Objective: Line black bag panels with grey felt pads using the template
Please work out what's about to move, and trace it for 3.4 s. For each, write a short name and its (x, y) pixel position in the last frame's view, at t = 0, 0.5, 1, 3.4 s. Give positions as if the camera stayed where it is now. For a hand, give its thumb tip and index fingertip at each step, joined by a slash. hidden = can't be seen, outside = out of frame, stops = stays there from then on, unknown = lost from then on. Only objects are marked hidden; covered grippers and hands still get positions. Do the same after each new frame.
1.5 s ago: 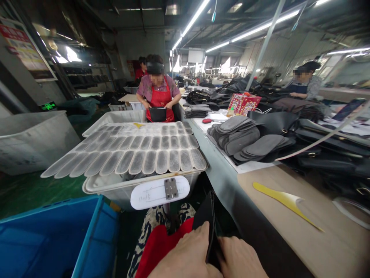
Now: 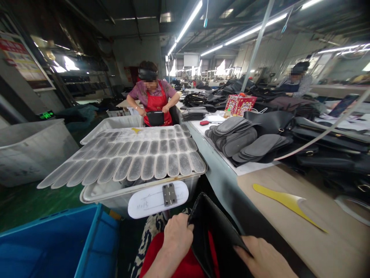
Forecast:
black leather bag panel: (215, 232) (208, 209) (220, 213) hidden
left hand: (188, 224)/(189, 226) (222, 218)/(225, 215) (218, 226)/(216, 218) unknown

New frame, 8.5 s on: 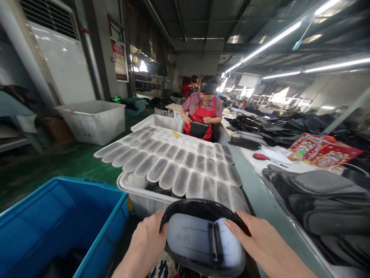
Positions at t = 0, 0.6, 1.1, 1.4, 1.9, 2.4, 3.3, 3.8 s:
black leather bag panel: (203, 210) (207, 212) (203, 207) (205, 207) (207, 208) (207, 210) (213, 218) (211, 216)
white hinged oval template: (205, 240) (206, 238) (203, 237) (203, 238) (205, 238) (206, 239) (211, 241) (216, 240)
left hand: (163, 224)/(166, 222) (161, 218)/(165, 226) (163, 212)/(163, 221) (164, 212)/(162, 219) (167, 215)/(166, 222) (168, 216)/(170, 224) (175, 212)/(177, 211) (180, 210)/(184, 217)
right hand: (229, 220)/(235, 234) (241, 227)/(236, 237) (230, 222)/(225, 226) (233, 231)/(227, 227) (230, 226)/(225, 221) (237, 232)/(233, 225) (241, 229)/(233, 224) (228, 219)/(227, 227)

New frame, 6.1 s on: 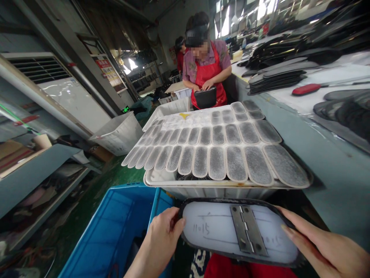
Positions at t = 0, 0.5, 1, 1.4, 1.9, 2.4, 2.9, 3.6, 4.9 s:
black leather bag panel: (234, 202) (237, 202) (233, 203) (227, 201) (223, 201) (222, 201) (225, 202) (224, 200) (218, 202)
left hand: (183, 217)/(182, 224) (177, 222)/(182, 227) (179, 221)/(183, 227) (183, 215)/(183, 226) (181, 209)/(185, 214) (183, 202)/(189, 210) (184, 206)/(186, 213) (188, 207)/(186, 201) (265, 256)/(300, 264)

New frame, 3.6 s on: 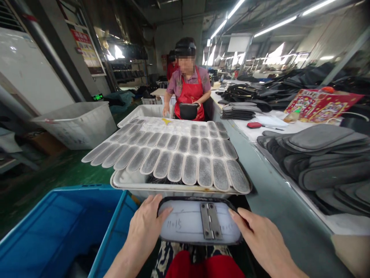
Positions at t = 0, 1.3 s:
left hand: (166, 205)/(164, 201) (223, 238)/(243, 241)
right hand: (232, 212)/(242, 231) (240, 218)/(244, 237)

